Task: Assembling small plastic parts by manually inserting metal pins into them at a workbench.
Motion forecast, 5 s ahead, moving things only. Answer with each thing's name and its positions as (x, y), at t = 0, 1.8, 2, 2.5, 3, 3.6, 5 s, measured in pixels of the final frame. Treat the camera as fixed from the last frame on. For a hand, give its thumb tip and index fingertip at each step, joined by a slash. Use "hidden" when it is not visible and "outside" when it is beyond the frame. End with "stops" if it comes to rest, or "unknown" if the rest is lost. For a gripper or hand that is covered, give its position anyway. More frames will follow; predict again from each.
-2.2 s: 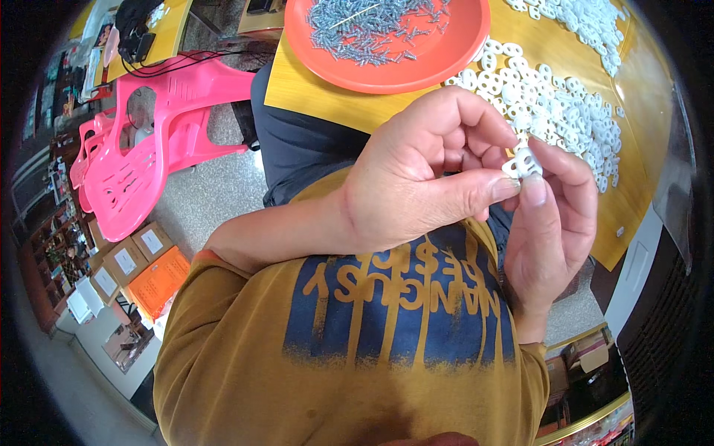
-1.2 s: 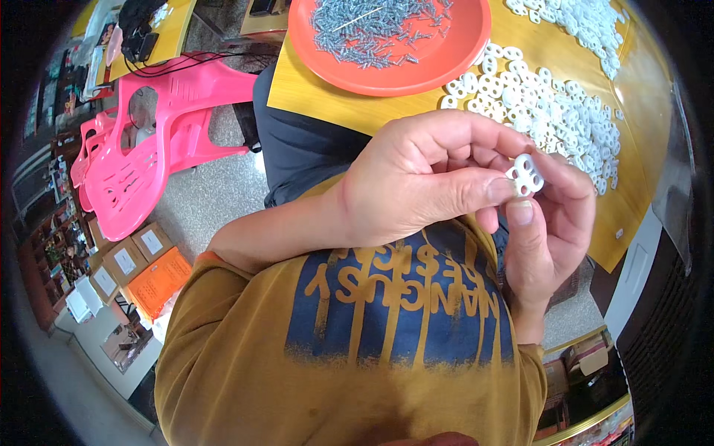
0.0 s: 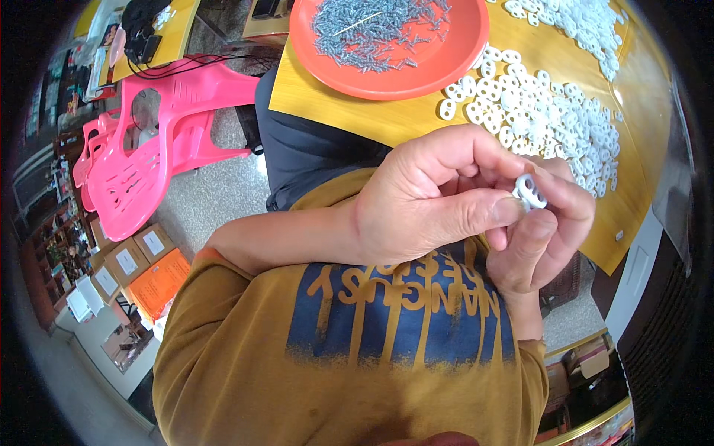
right hand: (536, 223)/(546, 170) (556, 224)/(565, 209) (551, 226)/(560, 213) (540, 194)/(548, 184) (538, 192)/(550, 183) (540, 187)/(546, 178) (420, 52)/(415, 32)

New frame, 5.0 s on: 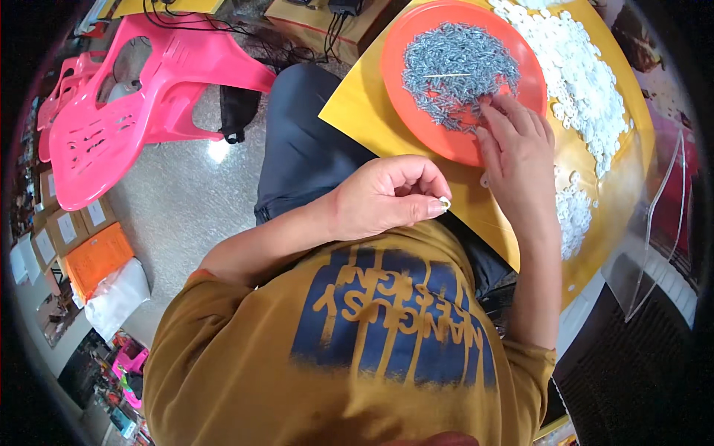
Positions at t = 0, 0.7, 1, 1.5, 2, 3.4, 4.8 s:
white plastic ring insert: (444, 203) (441, 207) (437, 206) (466, 173) (497, 197) (496, 210) (461, 201)
left hand: (442, 208)/(447, 200) (438, 211)/(441, 205) (434, 210)/(438, 204) (458, 181)/(463, 169) (485, 198)/(495, 181) (473, 212)/(499, 196) (451, 207)/(462, 196)
right hand: (492, 130)/(492, 108) (503, 108)/(504, 104) (502, 105)/(504, 100) (514, 153)/(516, 139) (506, 217)/(523, 192) (498, 226)/(523, 210) (472, 215)/(469, 210)

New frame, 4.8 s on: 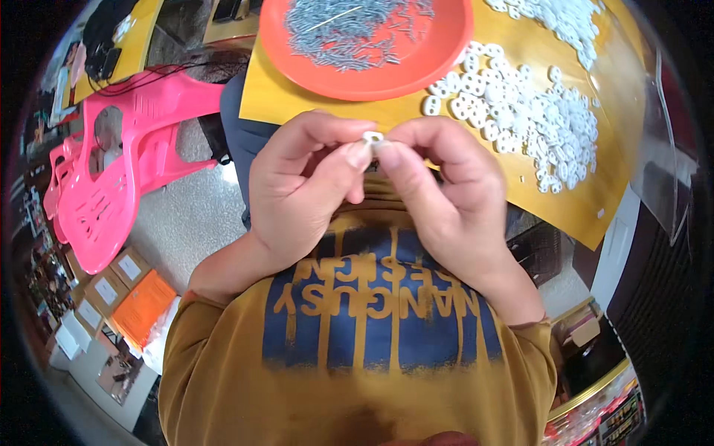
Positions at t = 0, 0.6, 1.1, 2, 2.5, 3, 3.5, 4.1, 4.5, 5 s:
white plastic ring insert: (371, 139) (408, 134) (414, 141) (486, 155) (480, 150) (482, 156) (466, 149) (465, 149) (466, 160) (465, 164)
small metal spring pin: hidden (422, 139) (427, 149) (503, 170) (493, 162) (494, 165) (481, 161) (475, 157) (475, 166) (474, 170)
white oval plastic housing: hidden (506, 145) (502, 139) (549, 173) (508, 163) (492, 178) (469, 174) (487, 165) (488, 170) (489, 174)
left hand: (360, 151)/(370, 133) (396, 136)/(404, 123) (400, 144)/(410, 128) (462, 152)/(484, 124) (466, 152)/(493, 124) (463, 155)/(494, 129) (451, 148)/(479, 129) (445, 146)/(467, 125) (453, 163)/(481, 142) (449, 165)/(472, 143)
right hand: (391, 152)/(391, 147) (504, 157)/(514, 149) (509, 148)/(515, 138) (570, 182)/(555, 158) (526, 172)/(515, 138) (515, 172)/(498, 142) (479, 200)/(471, 143) (510, 162)/(470, 143) (511, 166)/(473, 157) (511, 174)/(476, 166)

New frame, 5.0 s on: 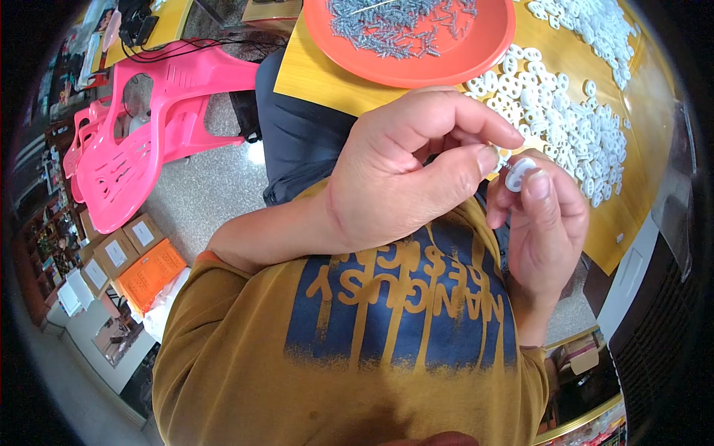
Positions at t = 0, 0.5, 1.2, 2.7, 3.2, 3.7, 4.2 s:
white plastic ring insert: (499, 159) (502, 161) (505, 166) (512, 177) (509, 180) stops
left hand: (482, 157)/(507, 139) (490, 166)/(515, 145) (491, 173)/(516, 148) (499, 184)/(527, 142) (494, 186)/(521, 151) (494, 184)/(520, 156) (494, 190)/(521, 164)
right hand: (542, 176)/(508, 164) (538, 179)/(511, 162) (534, 177)/(510, 151) (537, 193)/(540, 161) (500, 209)/(533, 161) (506, 207)/(533, 164) (509, 208)/(532, 164)

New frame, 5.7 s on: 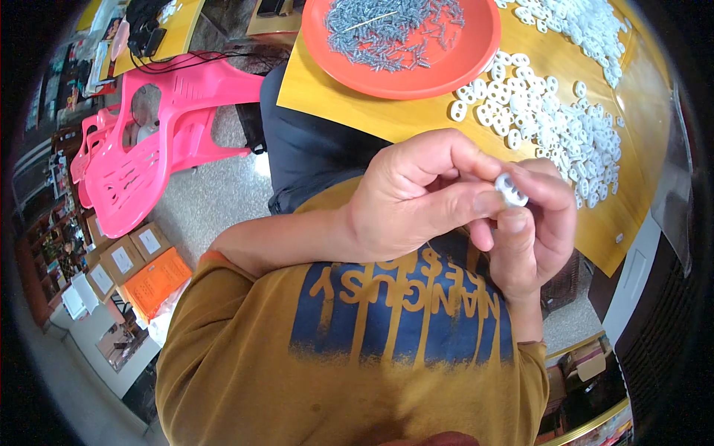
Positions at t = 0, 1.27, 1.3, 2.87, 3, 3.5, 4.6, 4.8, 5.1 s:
white oval plastic housing: (511, 190) (510, 177) (511, 174) hidden hidden hidden hidden hidden hidden
white oval plastic housing: hidden hidden hidden hidden hidden (531, 132) (557, 180) (551, 181) (535, 189)
left hand: (482, 202)/(499, 175) (485, 184)/(499, 163) (485, 182)/(498, 162) (499, 163)/(518, 149) (515, 148)/(530, 135) (523, 135)/(527, 126) (542, 179)/(556, 163) (534, 183)/(547, 170) (522, 187)/(535, 183)
right hand: (518, 219)/(513, 173) (506, 197)/(514, 160) (510, 197)/(514, 160) (562, 229)/(568, 213) (568, 224)/(574, 208) (567, 209)/(580, 198) (542, 195)/(564, 169) (544, 198)/(565, 175) (524, 207)/(546, 190)

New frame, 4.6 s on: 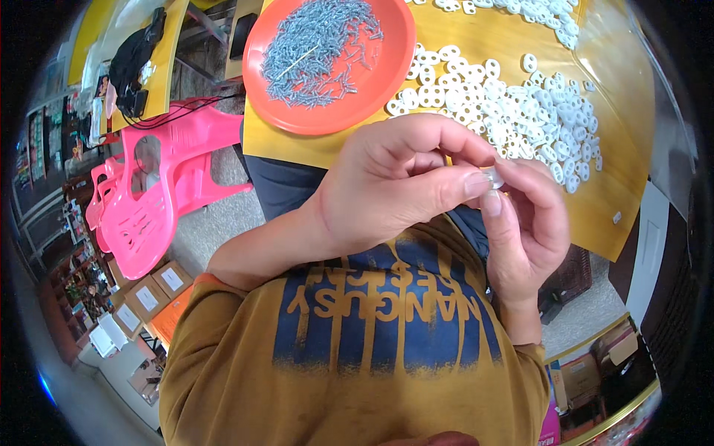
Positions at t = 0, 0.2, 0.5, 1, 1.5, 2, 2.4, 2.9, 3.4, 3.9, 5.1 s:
white oval plastic housing: (492, 178) (488, 181) (476, 192) (443, 182) (429, 192) (422, 190) (405, 168) hidden hidden hidden hidden
white plastic ring insert: hidden hidden hidden hidden hidden hidden hidden hidden (433, 152) (404, 166) (313, 157)
left hand: (468, 183)/(487, 160) (465, 188)/(482, 169) (456, 194)/(475, 185) (430, 177)/(447, 173) (415, 191)/(430, 190) (407, 188)/(424, 184) (401, 173)/(407, 157) (408, 160)/(398, 149) (403, 181)/(412, 147) (381, 181)/(383, 163) (304, 161)/(317, 158)
right hand: (482, 197)/(499, 164) (485, 200)/(505, 170) (468, 214)/(488, 191) (502, 176)/(516, 162) (489, 139)/(489, 126) (489, 125)/(489, 120) (487, 123)/(489, 117) (498, 116)/(496, 108) (447, 155)/(438, 155) (424, 155)/(412, 153) (359, 47)/(361, 41)

